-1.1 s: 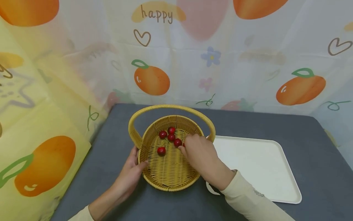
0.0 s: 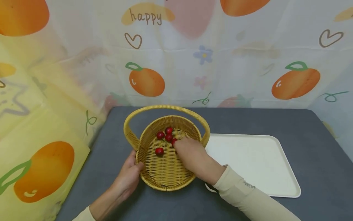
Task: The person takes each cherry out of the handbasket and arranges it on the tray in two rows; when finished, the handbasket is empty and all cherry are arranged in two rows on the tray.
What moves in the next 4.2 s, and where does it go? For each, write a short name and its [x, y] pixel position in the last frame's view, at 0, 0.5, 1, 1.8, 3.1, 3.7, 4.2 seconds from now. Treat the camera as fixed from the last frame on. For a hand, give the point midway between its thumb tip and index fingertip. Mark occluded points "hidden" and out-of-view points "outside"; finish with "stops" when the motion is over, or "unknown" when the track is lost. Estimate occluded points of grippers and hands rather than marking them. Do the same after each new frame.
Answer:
red cherry: hidden [193, 162] [232, 151] [216, 146] stops
right hand: [176, 154] [188, 166] [227, 155] [211, 148] [210, 147] [209, 142] [164, 142]

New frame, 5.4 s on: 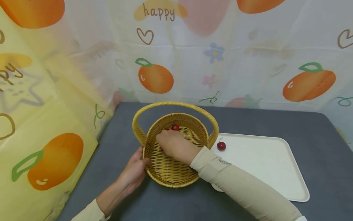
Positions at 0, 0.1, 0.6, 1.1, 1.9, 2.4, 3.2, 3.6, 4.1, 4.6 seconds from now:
red cherry: hidden hidden hidden [172, 148] [244, 151] [245, 151] [236, 148] stops
right hand: [160, 145] [160, 145] [161, 145] [173, 151] [239, 158] [241, 154] [231, 150] [229, 149] [229, 149] [232, 148]

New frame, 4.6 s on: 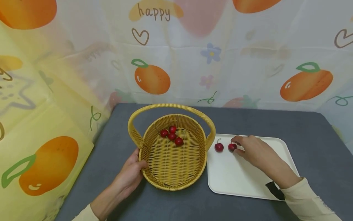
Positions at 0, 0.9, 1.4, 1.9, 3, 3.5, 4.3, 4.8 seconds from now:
red cherry: [179, 141] [179, 141] [179, 141] hidden hidden hidden [242, 147] [259, 148]
right hand: [229, 149] [214, 149] [171, 142] [168, 138] [171, 141] [174, 144] [235, 153] [252, 152]

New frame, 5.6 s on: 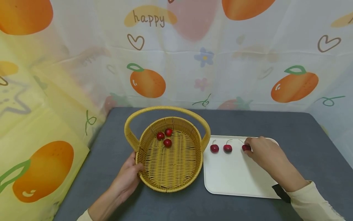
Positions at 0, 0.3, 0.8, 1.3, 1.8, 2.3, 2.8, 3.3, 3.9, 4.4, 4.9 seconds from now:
right hand: [243, 152] [242, 152] [242, 153] [242, 152] [235, 147] [206, 154] [162, 147] [151, 136] [163, 142] stops

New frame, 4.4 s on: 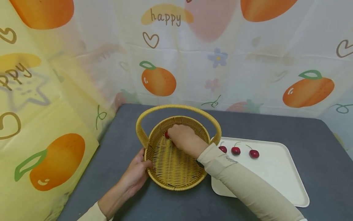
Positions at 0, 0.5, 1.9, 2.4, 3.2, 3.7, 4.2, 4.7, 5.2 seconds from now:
red cherry: hidden hidden [237, 160] [235, 166] [228, 167] stops
right hand: [171, 140] [171, 141] [229, 163] [228, 167] [221, 169] [221, 169] [221, 167] [222, 161] [217, 159]

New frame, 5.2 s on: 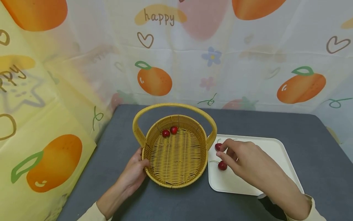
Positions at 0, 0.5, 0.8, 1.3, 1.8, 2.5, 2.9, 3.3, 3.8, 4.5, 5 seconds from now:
red cherry: [165, 133] [165, 133] hidden hidden hidden hidden [162, 148] [191, 163] [237, 166] hidden hidden
right hand: [213, 156] [174, 141] [160, 129] [158, 133] [159, 134] [159, 137] [163, 148] [188, 166] [232, 169] [238, 172] [235, 172]

